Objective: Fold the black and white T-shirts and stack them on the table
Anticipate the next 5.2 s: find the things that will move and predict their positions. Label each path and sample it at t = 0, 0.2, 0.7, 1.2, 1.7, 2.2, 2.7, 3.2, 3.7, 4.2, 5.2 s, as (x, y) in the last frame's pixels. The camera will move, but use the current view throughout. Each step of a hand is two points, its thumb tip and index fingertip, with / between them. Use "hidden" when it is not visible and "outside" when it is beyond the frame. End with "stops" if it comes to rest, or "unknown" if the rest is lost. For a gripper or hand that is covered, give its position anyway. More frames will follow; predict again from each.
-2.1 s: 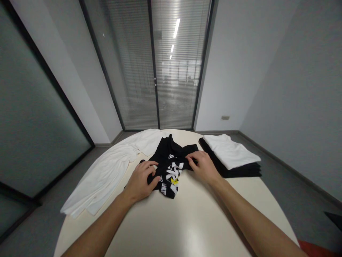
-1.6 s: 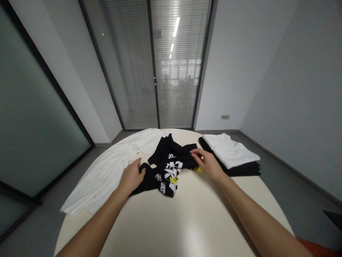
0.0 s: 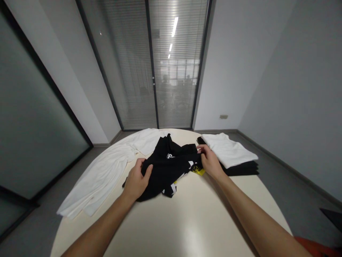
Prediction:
left hand: (151, 165)/(148, 163) (149, 167)/(149, 164) (145, 166)/(147, 168) (154, 166)/(150, 160) (157, 177)/(157, 175) (159, 183)/(157, 183) (150, 168)/(152, 167) (154, 171)/(155, 170) (149, 165)/(151, 163) (144, 164)/(145, 160) (152, 170)/(151, 166)
right hand: (203, 155)/(196, 149) (199, 154)/(192, 152) (192, 156)/(189, 156) (195, 154)/(190, 150) (196, 154)/(193, 154) (196, 155)/(193, 155) (196, 156)/(192, 154) (191, 165)/(187, 158) (192, 161)/(194, 162) (186, 164)/(185, 164) (189, 167)/(192, 166)

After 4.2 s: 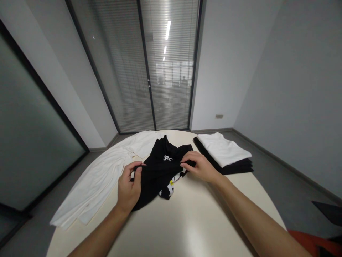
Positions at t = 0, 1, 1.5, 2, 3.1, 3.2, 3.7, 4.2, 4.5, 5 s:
black T-shirt with white and yellow print: (162, 171) (163, 172) (168, 186) (170, 195) (169, 198) (167, 198) (167, 198) (168, 196) (168, 195) (163, 196)
left hand: (139, 167)/(140, 163) (147, 173)/(146, 169) outside outside (137, 188)/(142, 180) (130, 186)/(134, 180) (146, 176)/(146, 170) (151, 157)/(148, 152) (141, 146)/(140, 144) (140, 152)/(136, 146)
right hand: (181, 164)/(181, 165) (185, 167)/(188, 166) (211, 205)/(199, 191) (190, 158)/(191, 155) (185, 165)/(189, 156) (186, 165)/(190, 155) (186, 165)/(187, 155) (186, 166)/(183, 158) (186, 164)/(183, 154) (185, 163)/(188, 156)

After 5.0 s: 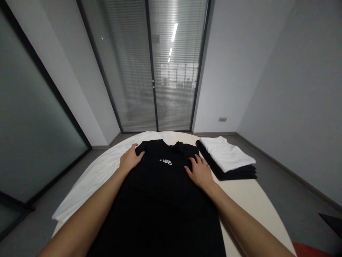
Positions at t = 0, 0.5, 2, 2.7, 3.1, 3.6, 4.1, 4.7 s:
black T-shirt with white and yellow print: (163, 198) (162, 195) (160, 195) (165, 200) (168, 199) (169, 204) (169, 208) (169, 201)
left hand: (142, 152)/(138, 146) (138, 154)/(140, 153) outside/(216, 227) outside (162, 169)/(164, 168) (149, 174)/(145, 164) (148, 182)/(142, 170) (152, 155)/(150, 158)
right hand: (186, 165)/(189, 159) (191, 161)/(191, 156) (182, 164)/(182, 157) (186, 159)/(186, 157) (187, 156)/(187, 160) (191, 161)/(189, 166) (187, 170)/(185, 165) (184, 159)/(187, 164)

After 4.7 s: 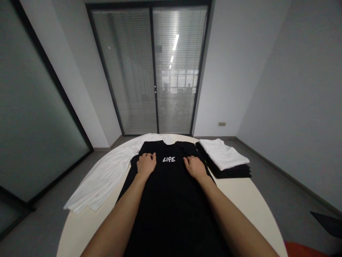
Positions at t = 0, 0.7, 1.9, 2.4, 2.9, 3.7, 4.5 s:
black T-shirt with white and yellow print: (170, 197) (169, 205) (168, 198) (165, 192) (166, 190) (165, 191) (166, 189)
left hand: (155, 154)/(153, 158) (151, 163)/(149, 159) (150, 160)/(150, 157) (142, 152)/(144, 152) (141, 152)/(143, 151) (118, 147)/(121, 146) (144, 144)/(147, 146)
right hand: (184, 158)/(187, 163) (190, 161)/(188, 165) (180, 152)/(185, 154) (166, 144)/(167, 143) (166, 143)/(165, 143) (155, 154)/(157, 149) (157, 149)/(155, 149)

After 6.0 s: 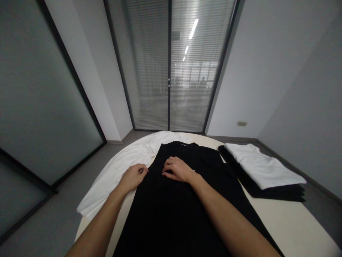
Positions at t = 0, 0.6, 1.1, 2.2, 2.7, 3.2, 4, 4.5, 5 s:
black T-shirt with white and yellow print: (186, 203) (186, 203) (184, 201) (187, 206) (195, 209) stops
left hand: (146, 170)/(149, 173) (148, 169)/(148, 169) (147, 169)/(148, 169) (162, 177)/(161, 167) (198, 175)/(196, 163) (197, 177)/(197, 169) (198, 178)/(198, 168) (198, 179)/(203, 170) (203, 182)/(204, 172)
right hand: (163, 175)/(162, 174) (169, 159)/(167, 153) (168, 149)/(166, 146) (200, 159)/(198, 153) (214, 169)/(212, 167) (223, 168)/(222, 168) (230, 175)/(225, 176) (243, 177)/(233, 174) (236, 174)/(233, 174)

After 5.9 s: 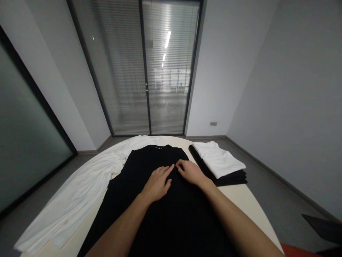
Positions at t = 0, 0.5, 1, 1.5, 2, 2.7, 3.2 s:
left hand: (170, 180)/(173, 166) (170, 179)/(172, 170) (170, 179)/(172, 168) (158, 166)/(156, 159) (132, 154)/(129, 155) (130, 153)/(128, 151) (164, 170)/(164, 166)
right hand: (179, 167)/(177, 168) (185, 154)/(186, 152) unknown

